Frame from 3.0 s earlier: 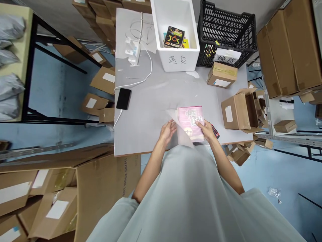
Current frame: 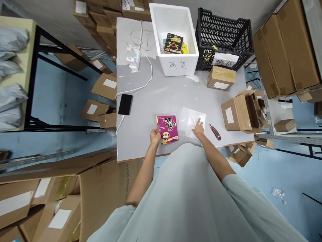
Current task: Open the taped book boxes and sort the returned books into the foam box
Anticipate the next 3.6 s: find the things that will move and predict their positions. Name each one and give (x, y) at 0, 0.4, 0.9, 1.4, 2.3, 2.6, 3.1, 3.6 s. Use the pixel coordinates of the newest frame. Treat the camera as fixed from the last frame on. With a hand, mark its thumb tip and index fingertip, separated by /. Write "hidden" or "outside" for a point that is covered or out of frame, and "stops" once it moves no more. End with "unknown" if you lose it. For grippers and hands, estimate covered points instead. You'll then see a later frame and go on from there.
translucent white wrapping sheet: (192, 122) (192, 124) (195, 128) (211, 131) (245, 112) (245, 111) hidden hidden
left hand: (162, 128)/(160, 129) (172, 127)/(166, 121) (197, 127)/(197, 128) (211, 133)/(208, 130) (241, 117)/(240, 115) (228, 121)/(229, 114) (165, 135)/(161, 132) (170, 133)/(169, 132)
right hand: (193, 129)/(198, 121) (201, 129)/(202, 127) (195, 134)/(198, 124) (213, 132)/(212, 128) (246, 117)/(245, 113) (245, 117)/(243, 113) (187, 133)/(188, 134) (179, 133)/(181, 134)

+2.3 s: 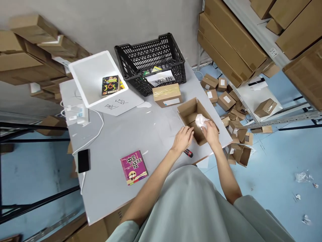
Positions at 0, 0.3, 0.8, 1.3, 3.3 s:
magenta book set: (134, 167) (134, 167) (134, 167) (132, 169) (124, 176)
open cardboard box: (196, 120) (195, 121) (191, 126) stops
left hand: (193, 132)/(195, 127) (178, 143)/(178, 135) (130, 177)/(128, 175) (124, 180)/(130, 174) (83, 195)/(100, 178)
right hand: (203, 127)/(202, 122) (198, 130)/(197, 125) (149, 168)/(151, 168) (136, 174)/(142, 172) (124, 175)/(128, 179)

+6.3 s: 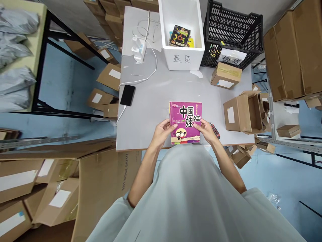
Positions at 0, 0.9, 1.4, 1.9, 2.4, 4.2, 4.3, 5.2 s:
magenta book set: (186, 123) (188, 119) (192, 107) (182, 40) (177, 37) stops
translucent white wrapping sheet: hidden hidden hidden hidden hidden (220, 117) (216, 117) (189, 118)
open cardboard box: (242, 112) (242, 112) (242, 112) (242, 112) (242, 112) (228, 112) (217, 114) (187, 116)
left hand: (178, 124)/(176, 122) (180, 114)/(178, 113) (188, 106)/(186, 103) (179, 39)/(173, 34) (188, 105)/(187, 102) (221, 130)/(217, 116) (219, 125)/(215, 112) (196, 127)/(197, 124)
right hand: (194, 125)/(191, 122) (199, 121)/(197, 115) (201, 105)/(200, 98) (191, 38)/(193, 39) (203, 104)/(203, 103) (235, 127)/(228, 133) (231, 130)/(224, 136) (203, 132)/(199, 137)

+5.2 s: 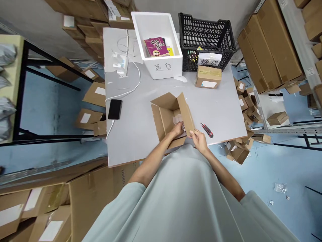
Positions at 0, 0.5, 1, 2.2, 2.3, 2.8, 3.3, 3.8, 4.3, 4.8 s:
translucent white wrapping sheet: (178, 121) (183, 117) (185, 117) (268, 140) (273, 140) (275, 127) hidden hidden hidden hidden
open cardboard box: (174, 120) (180, 112) (182, 110) (273, 135) (276, 135) (275, 125) hidden hidden hidden hidden
left hand: (187, 129)/(187, 126) (180, 123)/(177, 108) (183, 124)/(187, 119) (251, 139)/(252, 135) (255, 139)/(256, 135) (264, 134)/(262, 131) (243, 135)/(234, 138) (191, 145)/(189, 144) (171, 144)/(169, 147) (193, 98)/(190, 94)
right hand: (191, 131)/(189, 137) (197, 125)/(196, 132) (196, 125)/(196, 128) (276, 156)/(266, 156) (280, 155)/(271, 153) (284, 138)/(277, 136) (260, 128)/(252, 128) (215, 129)/(211, 126) (198, 129)/(198, 126) (220, 99)/(219, 98)

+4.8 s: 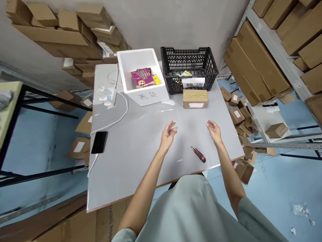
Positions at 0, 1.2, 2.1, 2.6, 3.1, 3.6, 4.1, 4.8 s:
small taped cardboard box: (195, 99) (171, 136) (163, 154) (164, 153) (165, 155) (167, 155) (167, 156) (166, 151)
left hand: (176, 127)/(174, 122) (160, 149)/(152, 142) (151, 162)/(150, 153) (157, 167)/(154, 160) (151, 163)/(150, 158) (159, 170)/(154, 160) (155, 166)/(152, 158) (155, 169)/(154, 161)
right hand: (206, 124)/(207, 121) (186, 140)/(185, 134) (173, 148)/(176, 142) (174, 158)/(176, 152) (178, 151)/(180, 148) (178, 161)/(181, 152) (179, 153)/(181, 146) (180, 156)/(182, 148)

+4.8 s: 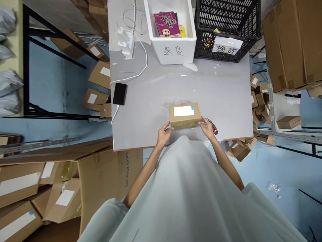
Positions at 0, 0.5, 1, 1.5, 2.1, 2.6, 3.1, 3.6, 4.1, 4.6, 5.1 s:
small taped cardboard box: (185, 115) (184, 122) (185, 122) (187, 120) (182, 115) (180, 118) (182, 123) stops
red and black utility knife: (214, 127) (214, 127) (214, 127) (214, 127) (214, 127) (214, 127) (211, 124) (194, 119) (177, 125) (175, 125) (171, 125)
left hand: (173, 128)/(171, 122) (170, 123)/(169, 120) (172, 122)/(172, 121) (193, 134)/(196, 127) (165, 117)/(171, 121) (166, 121)/(165, 121) (170, 126)/(167, 124) (169, 128)/(168, 120) (172, 130)/(171, 122) stops
right hand: (198, 122)/(199, 116) (198, 119)/(197, 115) (195, 121)/(195, 117) (203, 118)/(195, 118) (173, 140)/(175, 121) (191, 128)/(195, 118) (210, 128)/(213, 125) (195, 124)/(196, 118) (184, 126)/(179, 125) (182, 125)/(177, 126) (177, 125)/(174, 127)

